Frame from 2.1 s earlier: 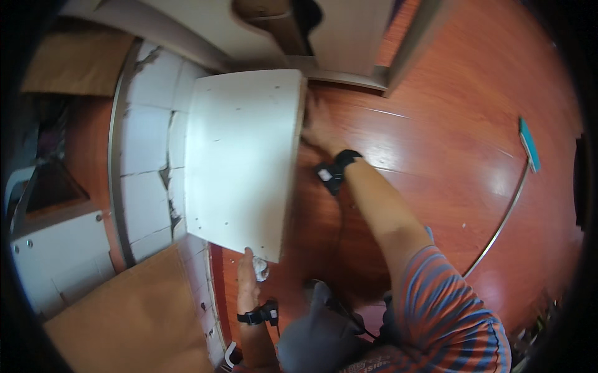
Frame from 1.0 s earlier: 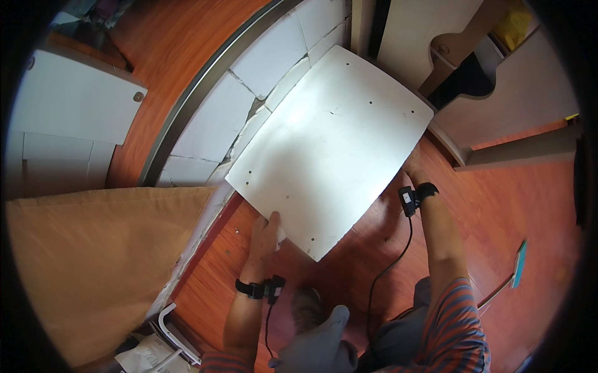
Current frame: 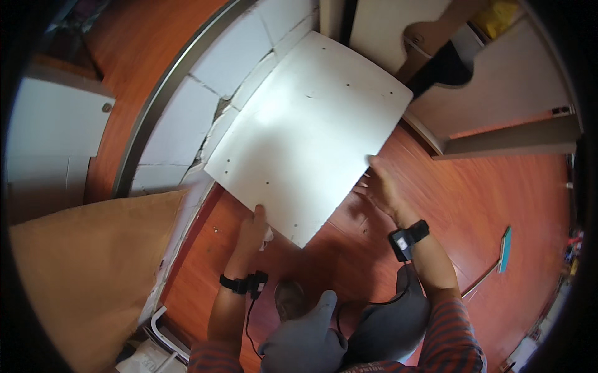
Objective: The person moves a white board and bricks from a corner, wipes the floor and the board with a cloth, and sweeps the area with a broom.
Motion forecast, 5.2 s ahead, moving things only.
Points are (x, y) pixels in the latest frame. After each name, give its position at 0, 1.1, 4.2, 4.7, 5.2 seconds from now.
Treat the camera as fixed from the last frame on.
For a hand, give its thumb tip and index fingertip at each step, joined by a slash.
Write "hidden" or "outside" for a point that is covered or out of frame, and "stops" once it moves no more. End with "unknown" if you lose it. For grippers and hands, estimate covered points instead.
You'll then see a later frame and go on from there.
white board: (308, 135) (325, 131) (283, 177) (292, 174) (296, 166)
crumpled white cloth: (267, 237) (278, 226) (279, 220) (270, 217) (275, 209)
reddish brick: hidden (269, 194) (231, 206) stops
left hand: (265, 201)/(270, 225) (261, 203)/(272, 217) (287, 214)/(284, 212) (274, 207)/(279, 206) (269, 200)/(273, 208)
right hand: (379, 157)/(365, 159) (383, 175)/(356, 173) unknown

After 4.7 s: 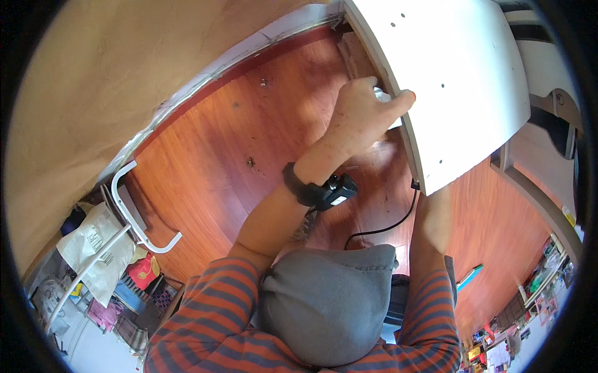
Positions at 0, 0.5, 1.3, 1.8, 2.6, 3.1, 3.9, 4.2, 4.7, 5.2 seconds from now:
white board: (453, 84) (444, 77) (446, 69) (446, 71) (449, 71) (445, 68) (425, 55) (433, 45) (442, 47) (440, 59)
crumpled white cloth: (386, 104) (382, 100) (380, 121) (355, 61) (367, 106) (372, 134) (345, 118) (333, 117) (330, 111) (348, 183)
reddish brick: (356, 58) (356, 58) (356, 58) (359, 80) (368, 93) (366, 101) stops
left hand: (412, 99)/(397, 100) (389, 86)/(373, 96) (376, 82)/(379, 99) (345, 36)/(351, 34) (346, 42)/(348, 39) (367, 109)/(360, 102) (351, 94)/(358, 98) (356, 81)/(355, 99) (355, 81)/(348, 92) (369, 165)/(362, 172)

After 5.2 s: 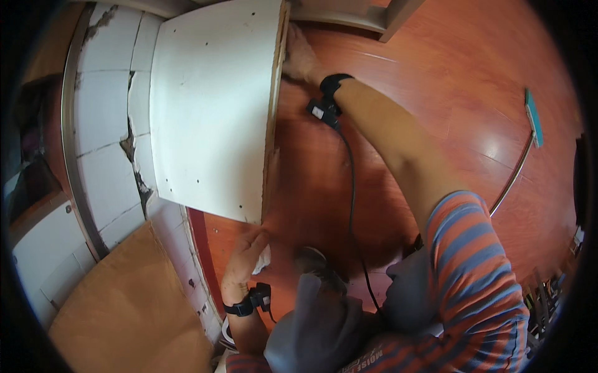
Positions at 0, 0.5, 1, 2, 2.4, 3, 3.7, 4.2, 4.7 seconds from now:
white board: (213, 110) (213, 110) (213, 110) (219, 100) (212, 98) (214, 99) (215, 99) (215, 94) (217, 94)
crumpled white cloth: (263, 258) (128, 277) (262, 170) (299, 101) (290, 102) stops
reddish brick: (287, 51) (315, 58) (301, 58) hidden hidden hidden (300, 56) stops
left hand: (263, 234)/(272, 238) (116, 252)/(141, 237) (240, 124)/(265, 122) (270, 96)/(282, 85) (261, 95)/(271, 82) (257, 99)/(267, 84) (256, 100)/(266, 83) (253, 100)/(266, 85) (259, 96)/(271, 79)
right hand: (273, 63)/(287, 23) (325, 84)/(316, 29) (298, 82)/(303, 30) (292, 79)/(295, 61) (281, 72)/(290, 34) (279, 68)/(293, 29) (282, 71)/(297, 33) (283, 70)/(299, 31) (293, 75)/(307, 31)

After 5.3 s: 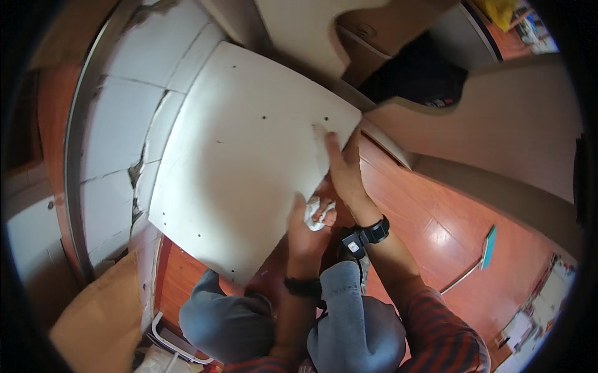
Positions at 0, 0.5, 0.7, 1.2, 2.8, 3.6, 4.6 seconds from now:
white board: (245, 163) (247, 164) (245, 167) (231, 176) (212, 184) stops
crumpled white cloth: (319, 214) (279, 252) (177, 269) (214, 253) (209, 304) outside outside
broom with teal head: (463, 276) (463, 276) (463, 276) (463, 276) (463, 276) (463, 276) (439, 314)
left hand: (294, 193)/(310, 188) (274, 244)/(280, 238) (173, 253)/(180, 257) (200, 239)/(210, 240) (207, 293)/(193, 282) outside outside
right hand: (331, 139)/(352, 115) (341, 124)/(352, 110) (344, 121)/(352, 112) (350, 118)/(356, 114) (278, 195)/(261, 169) (392, 340)/(398, 336) (373, 311)/(377, 316)

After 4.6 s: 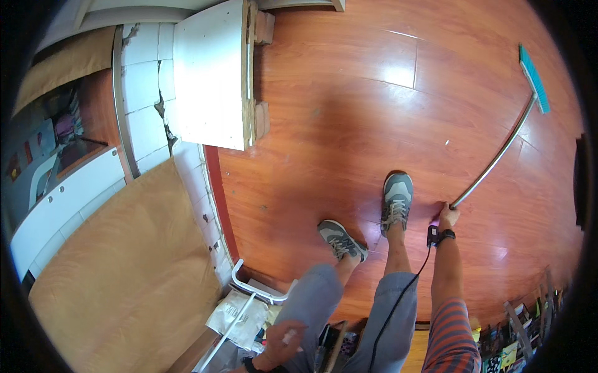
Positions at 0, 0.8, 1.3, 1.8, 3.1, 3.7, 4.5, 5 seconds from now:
crumpled white cloth: (290, 337) (308, 333) hidden hidden (326, 369) outside outside outside
broom with teal head: (500, 154) (382, 225) (272, 347) (251, 153) (252, 170) (257, 126) (281, 193) (335, 162)
left hand: (296, 331)/(303, 326) (320, 333)/(321, 329) (299, 344)/(309, 340) (307, 356)/(320, 355) (318, 364)/(327, 363) (325, 365)/(335, 363) outside outside
right hand: (451, 204)/(458, 212) (473, 279)/(480, 256) (436, 364)/(434, 340) (259, 177)/(252, 167) (217, 256)/(219, 233) (226, 185)/(230, 168) (260, 274)/(256, 251) (334, 232)/(330, 212)

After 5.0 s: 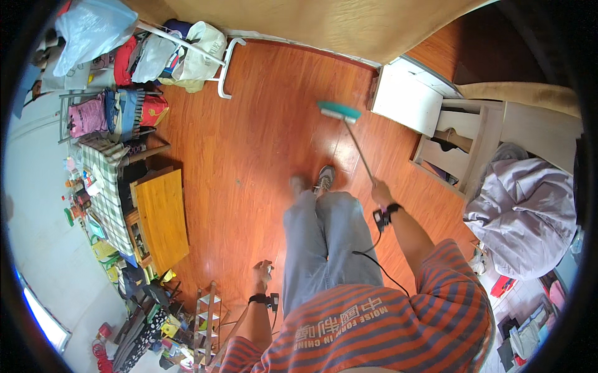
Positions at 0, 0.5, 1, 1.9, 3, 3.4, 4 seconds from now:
crumpled white cloth: (269, 269) (281, 290) (300, 304) (303, 297) (314, 297) stops
broom with teal head: (360, 152) (339, 107) (345, 196) (425, 201) (412, 187) (415, 188) (392, 176)
left hand: (267, 260)/(272, 261) (278, 282)/(282, 283) (299, 298)/(303, 298) (301, 290)/(305, 291) (310, 292)/(313, 292) stops
right hand: (375, 176)/(372, 170) (354, 144)/(349, 136) (368, 226)/(364, 216) (423, 234)/(424, 224) (407, 211)/(404, 210) (410, 214)/(406, 210) (398, 204)/(396, 202)

